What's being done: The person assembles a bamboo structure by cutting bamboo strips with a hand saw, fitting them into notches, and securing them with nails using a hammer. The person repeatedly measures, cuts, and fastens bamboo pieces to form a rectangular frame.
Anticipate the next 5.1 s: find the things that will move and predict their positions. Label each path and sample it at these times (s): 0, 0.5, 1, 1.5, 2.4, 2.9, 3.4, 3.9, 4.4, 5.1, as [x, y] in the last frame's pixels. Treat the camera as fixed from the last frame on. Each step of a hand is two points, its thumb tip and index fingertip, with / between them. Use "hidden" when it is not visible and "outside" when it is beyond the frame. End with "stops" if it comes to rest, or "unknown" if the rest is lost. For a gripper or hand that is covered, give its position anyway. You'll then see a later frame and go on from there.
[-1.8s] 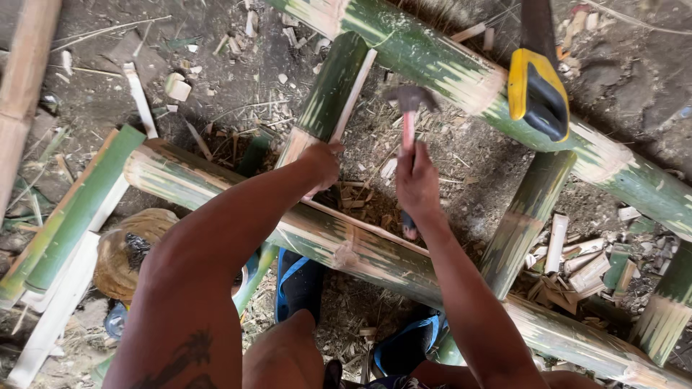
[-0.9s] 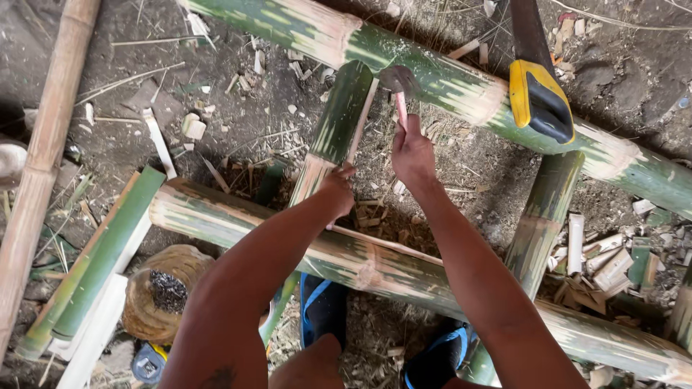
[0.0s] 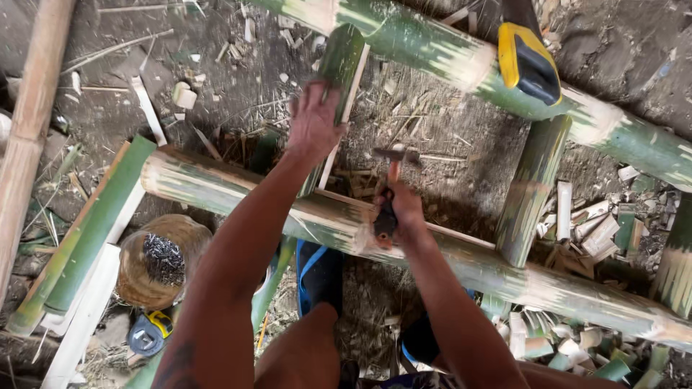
claw hammer with black grip: [390, 189] [357, 211] [390, 232] [361, 227] [367, 228] [349, 223] [376, 214] [389, 96] [432, 133] [439, 143]
left hand: [343, 132]/[341, 86] [345, 156]/[326, 95] [343, 160]/[319, 101] [341, 160]/[320, 105] [339, 158]/[317, 105] [340, 159]/[317, 105] [343, 160]/[316, 106] [362, 108]/[331, 52] stops
right hand: [391, 187]/[383, 189] [363, 196]/[356, 206] [390, 213]/[383, 220] [368, 218]/[358, 224] [368, 218]/[358, 223] [361, 217]/[356, 222] [372, 210]/[364, 211] [389, 113]/[396, 92] [430, 122]/[418, 118] [434, 127]/[428, 130]

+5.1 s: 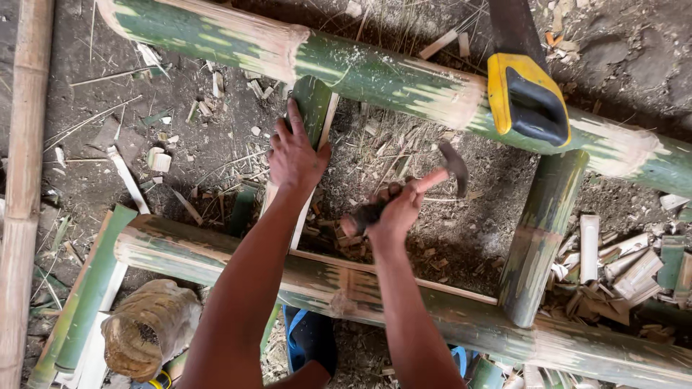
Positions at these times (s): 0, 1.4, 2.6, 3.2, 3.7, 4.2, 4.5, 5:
claw hammer with black grip: [413, 190] [329, 231] [421, 215] hidden hidden hidden hidden hidden
left hand: [328, 148]/[283, 99] [323, 146]/[278, 97] [337, 161]/[312, 115] [571, 362]/[606, 339] outside outside outside outside
right hand: [407, 172]/[399, 176] [331, 231]/[327, 238] [422, 239]/[429, 208] outside outside outside outside outside

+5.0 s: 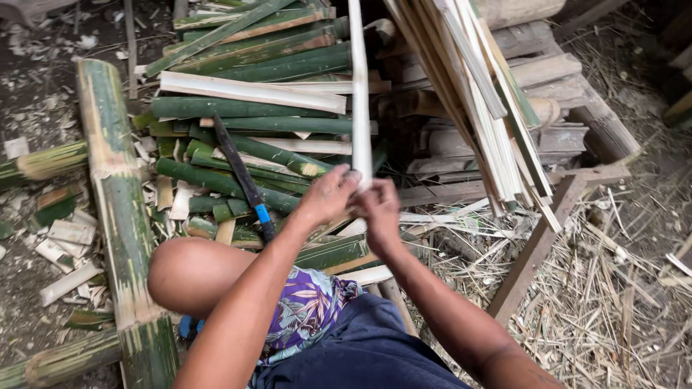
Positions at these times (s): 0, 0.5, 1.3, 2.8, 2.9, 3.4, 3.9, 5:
long thin bamboo strip: [360, 86] [225, 99] outside outside outside outside outside outside
left hand: [358, 177]/[350, 173] [149, 219]/[150, 188] [27, 362]/outside outside outside outside outside outside/[8, 332]
right hand: [364, 193]/[368, 187] [257, 189]/[262, 155] outside outside outside outside [6, 367]/[22, 361] outside

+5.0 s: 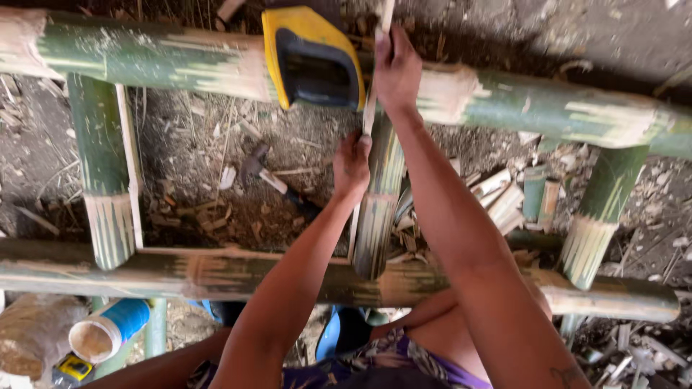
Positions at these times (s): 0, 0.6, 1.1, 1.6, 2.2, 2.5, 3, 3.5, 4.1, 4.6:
hand saw with yellow and black handle: [305, 22] [305, 22] [305, 22] [305, 22] [354, 8] [318, 54] [235, 80] [206, 59] [186, 41] [185, 41]
long thin bamboo strip: [373, 97] [382, 45] [384, 36] [384, 39] outside outside outside outside outside outside
left hand: [362, 134]/[363, 129] [370, 124]/[360, 111] [373, 124]/[365, 112] [363, 140]/[359, 119] [140, 98]/[123, 72] [162, 81]/[151, 54] [152, 82]/[147, 50] [153, 90]/[156, 53] [153, 67]/[143, 68] [140, 61]/[146, 82]
right hand: [387, 29]/[384, 25] [385, 30]/[394, 47] [381, 24]/[395, 45] [416, 36]/[415, 27] [342, 84]/[364, 46] [252, 197]/[272, 142] [246, 151]/[241, 138] [230, 144]/[230, 136] [197, 111]/[199, 106] [210, 118]/[216, 113]

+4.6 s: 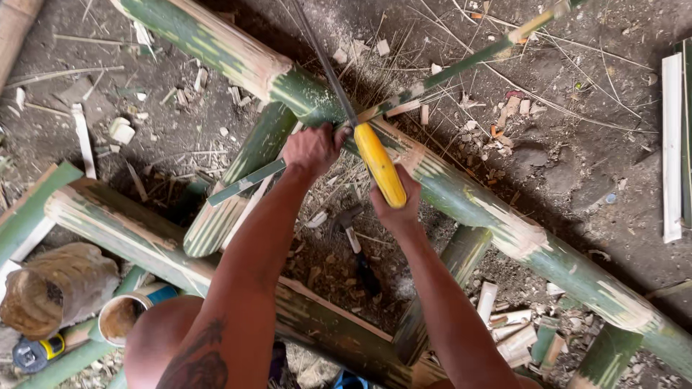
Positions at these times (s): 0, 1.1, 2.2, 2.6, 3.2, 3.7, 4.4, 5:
hand saw with yellow and black handle: [359, 126] [399, 228] [362, 134] [369, 148] [401, 212] [391, 184] [387, 181] [367, 158]
long thin bamboo strip: [411, 93] [399, 93] [390, 95] [389, 96] [406, 97] [436, 88] [456, 51] [456, 51]
left hand: [348, 132]/[329, 141] [344, 130]/[322, 136] [345, 129]/[320, 135] [344, 128]/[320, 136] [346, 124]/[320, 132] [334, 126]/[330, 131] [337, 114]/[315, 140] [336, 115]/[312, 141]
right hand: [378, 191]/[382, 189] [407, 260]/[407, 249] [377, 193]/[380, 193] [386, 204]/[386, 200] [418, 253]/[419, 246] [407, 237]/[408, 238] [397, 241]/[399, 237] [380, 223]/[382, 223]

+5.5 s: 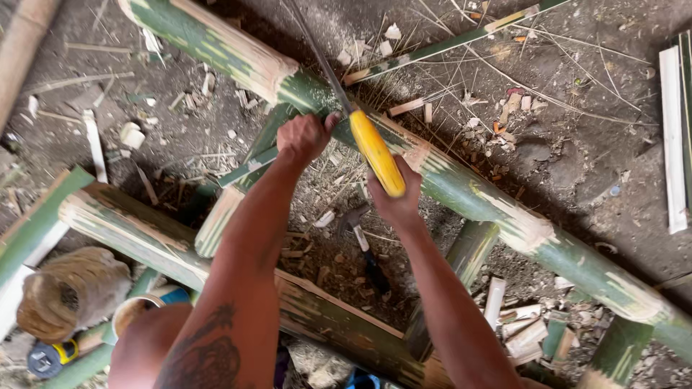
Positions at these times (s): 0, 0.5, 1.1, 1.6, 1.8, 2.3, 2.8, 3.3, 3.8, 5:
hand saw with yellow and black handle: [354, 113] [397, 190] [385, 185] [391, 216] [378, 171] [363, 122] [375, 126] [359, 151] [348, 139] [433, 122]
short green bamboo strip: [283, 150] [297, 129] [293, 142] [290, 152] [291, 148] [288, 146] [310, 134] [341, 105] [339, 110] [339, 103]
left hand: [337, 113]/[313, 138] [257, 127]/[263, 125] [347, 123]/[331, 118] [353, 128]/[326, 145] [352, 126]/[323, 142] [348, 123]/[320, 141] [311, 137]/[311, 146] [328, 111]/[330, 115] stops
right hand: [372, 175]/[374, 170] [406, 242]/[414, 239] [394, 238]/[403, 241] [400, 267]/[401, 266] [388, 235]/[389, 234] [376, 192]/[383, 190] [387, 187]/[389, 180] [375, 205]/[376, 204] [372, 202]/[373, 201] [387, 209]/[396, 193]

